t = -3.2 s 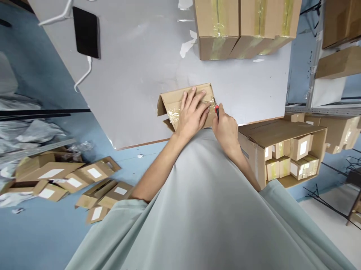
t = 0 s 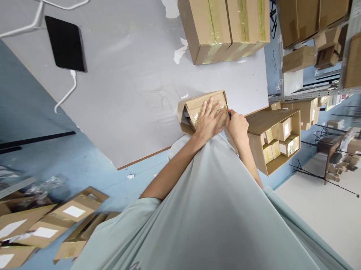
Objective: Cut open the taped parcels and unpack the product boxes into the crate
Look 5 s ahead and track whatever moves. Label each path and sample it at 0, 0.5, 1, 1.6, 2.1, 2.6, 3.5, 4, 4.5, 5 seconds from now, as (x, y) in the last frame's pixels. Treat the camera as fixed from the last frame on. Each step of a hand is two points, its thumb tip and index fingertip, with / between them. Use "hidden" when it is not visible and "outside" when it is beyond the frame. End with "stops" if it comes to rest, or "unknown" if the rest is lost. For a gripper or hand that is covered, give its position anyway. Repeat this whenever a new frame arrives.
small taped cardboard box: (204, 112) (205, 110) (208, 112) (206, 108) (195, 110) (192, 113) (191, 115) (192, 113) (195, 119) (195, 118)
red and black utility knife: (230, 114) (234, 116) (233, 104) (229, 108) stops
left hand: (224, 124)/(226, 109) (224, 125)/(226, 108) (190, 120)/(174, 108) (177, 115)/(175, 113) (161, 117)/(158, 116) (215, 107)/(208, 100) (194, 140)/(195, 135) (196, 136)/(194, 130) (200, 144)/(196, 132) (200, 143)/(200, 131)
right hand: (230, 115)/(230, 114) (233, 120)/(232, 113) (231, 107)/(233, 101) (227, 108)/(222, 99) (213, 111)/(205, 101) (208, 108)/(204, 105) (199, 81)/(200, 83) (207, 85)/(209, 76) (218, 113)/(221, 98) (213, 120)/(214, 109)

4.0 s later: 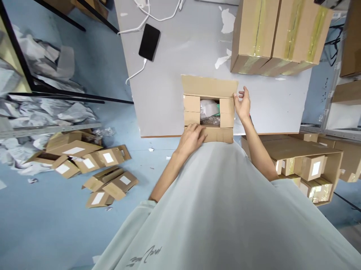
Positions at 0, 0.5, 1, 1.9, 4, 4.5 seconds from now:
small taped cardboard box: (209, 112) (209, 118) (210, 117) (207, 116) (195, 104) (216, 107)
left hand: (206, 134)/(206, 128) (206, 142)/(207, 131) (206, 141)/(211, 131) (213, 122)/(210, 107) (169, 101)/(171, 100) unknown
right hand: (233, 91)/(239, 85) (234, 120)/(243, 108) (227, 125)/(232, 116) (231, 112)/(224, 115) (224, 105)/(222, 106) (235, 110)/(237, 110)

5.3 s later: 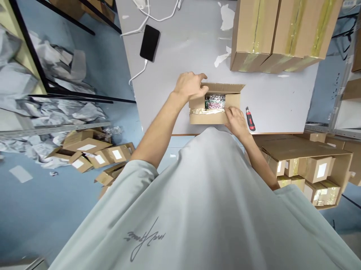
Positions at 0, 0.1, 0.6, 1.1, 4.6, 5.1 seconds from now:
small taped cardboard box: (215, 104) (216, 102) (217, 105) (215, 110) (214, 116) (219, 108)
red and black utility knife: (250, 119) (250, 119) (250, 119) (250, 119) hidden (209, 106)
left hand: (203, 89)/(206, 79) (204, 87)/(206, 79) (212, 98)/(215, 94) (200, 121)/(204, 115) (193, 115)/(198, 111) (202, 118)/(205, 113)
right hand: (226, 121)/(223, 108) (226, 118)/(224, 111) (225, 124)/(224, 118) (225, 125)/(225, 119) unknown

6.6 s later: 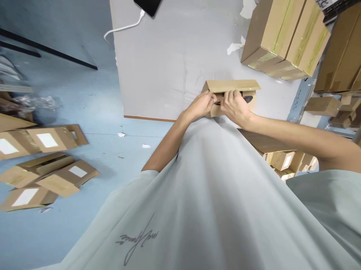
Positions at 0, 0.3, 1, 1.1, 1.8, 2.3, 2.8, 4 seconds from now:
small taped cardboard box: (230, 97) (230, 97) (228, 100) (229, 99) (230, 99) (230, 99) (234, 93) (230, 107)
red and black utility knife: (237, 100) (245, 105) (248, 99) (253, 98) (255, 113) (257, 114) (257, 114) hidden
left hand: (214, 100)/(216, 104) (214, 100)/(216, 104) (214, 105)/(217, 108) (213, 105)/(215, 107) (201, 104)/(205, 97) (193, 97)/(192, 96) (230, 112)/(231, 102) (212, 119)/(208, 109)
right hand: (218, 109)/(224, 104) (228, 112)/(229, 106) (229, 99)/(229, 96) (237, 96)/(236, 95) (252, 116)/(253, 112) (251, 104)/(254, 93) (253, 76)/(248, 80) (247, 119)/(251, 104)

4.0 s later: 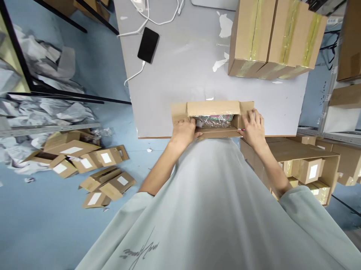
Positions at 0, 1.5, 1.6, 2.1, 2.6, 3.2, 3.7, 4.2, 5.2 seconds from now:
small taped cardboard box: (214, 120) (215, 116) (216, 116) (217, 114) (215, 116) (215, 115) (217, 117) (213, 117) (194, 127)
green and pink product box: (214, 120) (214, 120) (214, 120) (208, 114) (209, 119) (210, 113) (206, 115) (205, 116) hidden
clear bubble wrap piece: (214, 121) (212, 123) (211, 123) (154, 105) (156, 113) stops
second clear bubble wrap piece: hidden hidden hidden (192, 128) (192, 128) (204, 120) (160, 109) (168, 127) (168, 127)
left hand: (202, 132)/(196, 124) (204, 126)/(207, 120) (201, 123)/(208, 122) (156, 110)/(154, 102) (207, 124)/(213, 118) (196, 119)/(200, 120) (156, 121)/(160, 121) (192, 119)/(195, 115) (186, 13)/outside
right hand: (236, 128)/(238, 113) (225, 118)/(227, 110) (227, 119)/(228, 113) (227, 121)/(229, 109) (226, 123)/(224, 113) (226, 120)/(225, 103) (225, 122)/(219, 110) (223, 120)/(218, 114) (225, 121)/(231, 96)

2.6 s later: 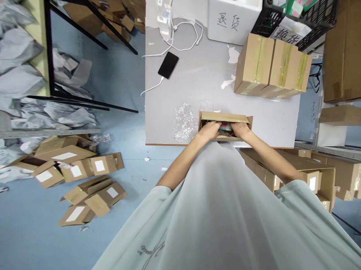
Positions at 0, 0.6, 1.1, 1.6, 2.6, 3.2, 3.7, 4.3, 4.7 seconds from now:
green and pink product box: (225, 127) (229, 122) (221, 124) (221, 125) (291, 99) (285, 118) (235, 96) (220, 87) (226, 86)
second clear bubble wrap piece: (223, 133) (224, 127) (179, 117) (190, 133) stops
left hand: (216, 133)/(221, 128) (209, 128)/(212, 128) (171, 128)/(173, 129) (205, 127)/(208, 124) (233, 59)/(232, 49) (235, 68)/(237, 83) (219, 67)/(211, 73) (203, 63)/(196, 75) (200, 54)/(202, 60)
right hand: (233, 133)/(230, 124) (234, 130)/(233, 115) (232, 132)/(226, 121) (230, 130)/(225, 125) (239, 129)/(243, 109) (239, 129)/(233, 116) (237, 122)/(232, 106) (221, 126)/(229, 104) (233, 116)/(226, 110)

